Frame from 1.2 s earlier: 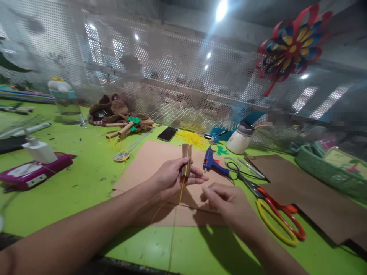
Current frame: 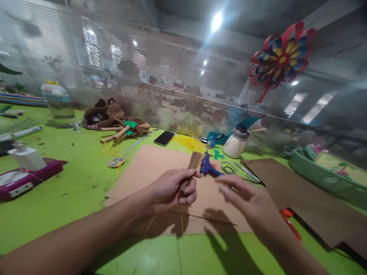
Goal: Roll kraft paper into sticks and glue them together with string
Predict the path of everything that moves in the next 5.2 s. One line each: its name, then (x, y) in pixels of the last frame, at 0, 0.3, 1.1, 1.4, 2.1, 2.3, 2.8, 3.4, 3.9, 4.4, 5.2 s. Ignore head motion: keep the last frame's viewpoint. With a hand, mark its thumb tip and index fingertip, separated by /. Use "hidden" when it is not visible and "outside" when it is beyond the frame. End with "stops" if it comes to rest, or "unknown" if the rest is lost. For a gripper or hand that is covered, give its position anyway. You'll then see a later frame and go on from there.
folded brown kraft paper stick: (192, 169) (203, 183) (205, 198) (201, 202) (201, 167) (208, 164) (200, 164) (202, 164) (199, 167) (194, 173) (185, 170)
yellow string: (182, 219) (182, 233) (177, 241) (172, 240) (196, 167) (201, 160) (185, 164) (188, 186) (196, 167) (194, 171) (185, 188)
left hand: (194, 173)/(200, 178) (204, 189)/(209, 198) (204, 207)/(210, 212) (201, 208)/(208, 218) (198, 171)/(194, 179) (186, 163)/(186, 150) unknown
right hand: (219, 191)/(214, 185) (219, 174)/(211, 156) (220, 193)/(213, 188) (215, 201)/(212, 201) (217, 178)/(215, 180) (220, 174)/(218, 176) (211, 177)/(210, 179) (212, 177)/(211, 181) (208, 181)/(206, 184) (198, 186)/(195, 188) (207, 181)/(202, 186)

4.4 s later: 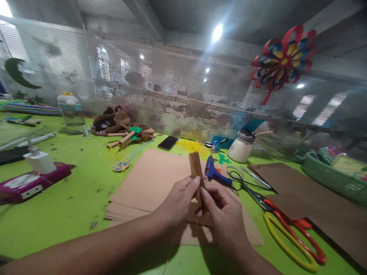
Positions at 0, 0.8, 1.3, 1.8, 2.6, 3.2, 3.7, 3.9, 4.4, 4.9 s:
folded brown kraft paper stick: (197, 176) (188, 173) (189, 177) (190, 180) (196, 184) (196, 181) stops
yellow string: (197, 174) (188, 192) (188, 197) (187, 195) (191, 199) (191, 197) stops
blue hot glue gun: (214, 171) (214, 171) (210, 169) (236, 161) (237, 172) (235, 174) (238, 173) (237, 173) (237, 173) (234, 176)
left hand: (204, 178)/(211, 189) (194, 177)/(197, 182) (192, 177)/(196, 181) (194, 176)/(198, 184) (199, 185)/(203, 194) (198, 183)/(203, 191) (199, 184)/(202, 192) (198, 182)/(200, 193) (199, 184)/(202, 192) (198, 182)/(201, 191)
right hand: (201, 190)/(199, 192) (211, 185)/(206, 190) (219, 179)/(213, 172) (233, 169)/(226, 174) (236, 179)/(232, 190) (235, 182)/(234, 194) (237, 179)/(235, 193) (236, 180)/(237, 195) (236, 180)/(236, 195) (234, 183)/(236, 198)

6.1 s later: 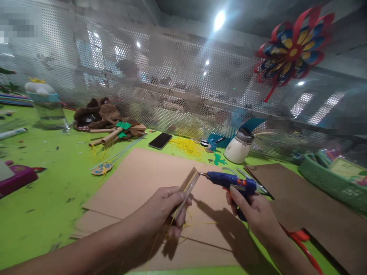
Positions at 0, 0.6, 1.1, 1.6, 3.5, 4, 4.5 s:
blue hot glue gun: (234, 183) (234, 184) (233, 186) (230, 189) (234, 183) (236, 184) (227, 194)
right hand: (231, 190)/(231, 207) (231, 192)/(232, 210) (232, 194)/(238, 215) (229, 197)/(235, 217) (232, 189)/(238, 213) (234, 191)/(237, 213) (226, 200)/(228, 218)

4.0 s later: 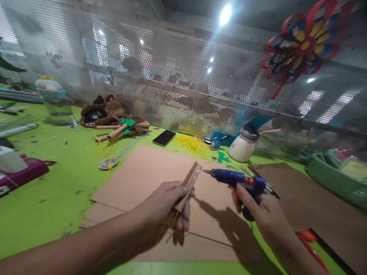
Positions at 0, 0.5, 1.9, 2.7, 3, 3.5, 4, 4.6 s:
yellow string: (178, 210) (180, 212) (180, 216) (180, 219) stops
blue hot glue gun: (241, 181) (231, 190) (234, 204) (235, 204) (235, 196) (235, 199) (235, 206) (235, 210)
right hand: (239, 188)/(242, 210) (231, 196)/(232, 214) (234, 216)/(232, 217) (236, 218)/(227, 205) (234, 207)/(225, 202) (236, 213)/(227, 205) (237, 221)/(226, 205) (239, 225)/(227, 207)

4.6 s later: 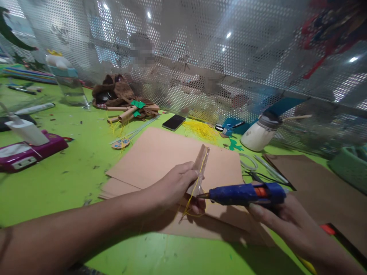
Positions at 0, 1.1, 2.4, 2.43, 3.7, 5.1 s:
folded brown kraft paper stick: (198, 171) (197, 169) (198, 171) (198, 171) (198, 171) (203, 179)
blue hot glue gun: (248, 195) (247, 191) (245, 188) (245, 187) (244, 188) (257, 169)
right hand: (251, 210)/(239, 191) (248, 201)/(245, 211) (247, 196)/(247, 207) (247, 195)/(246, 207) (246, 196)/(244, 208) (256, 174)/(253, 192)

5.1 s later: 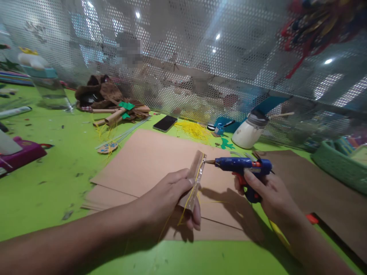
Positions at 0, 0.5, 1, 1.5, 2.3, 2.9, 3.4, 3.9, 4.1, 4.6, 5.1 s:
folded brown kraft paper stick: (193, 181) (194, 182) (192, 179) (194, 182) (187, 168) (201, 191) (206, 205) (206, 203) (204, 204) (207, 207) (201, 218)
yellow string: (187, 202) (188, 203) (185, 202) (187, 203) (179, 200) (177, 215) (191, 213) (191, 210) (183, 217) (182, 213) (177, 223)
blue hot glue gun: (244, 167) (246, 165) (240, 174) (248, 161) (212, 156) (209, 162) stops
left hand: (194, 182)/(201, 189) (195, 182)/(201, 189) (194, 179)/(202, 185) (198, 182)/(205, 188) (191, 171)/(194, 177) (200, 193)/(206, 205) (202, 203)/(214, 219) (201, 203)/(214, 221) (200, 206)/(211, 218) (199, 209)/(211, 219) (200, 213)/(212, 231)
right hand: (244, 172)/(243, 190) (245, 171)/(241, 185) (240, 179)/(238, 194) (246, 166)/(241, 180) (218, 163)/(214, 152) (221, 183)/(215, 154) (222, 203)/(218, 164) (233, 191)/(222, 160) (225, 200)/(216, 165) (222, 216)/(211, 177) (220, 217)/(207, 184)

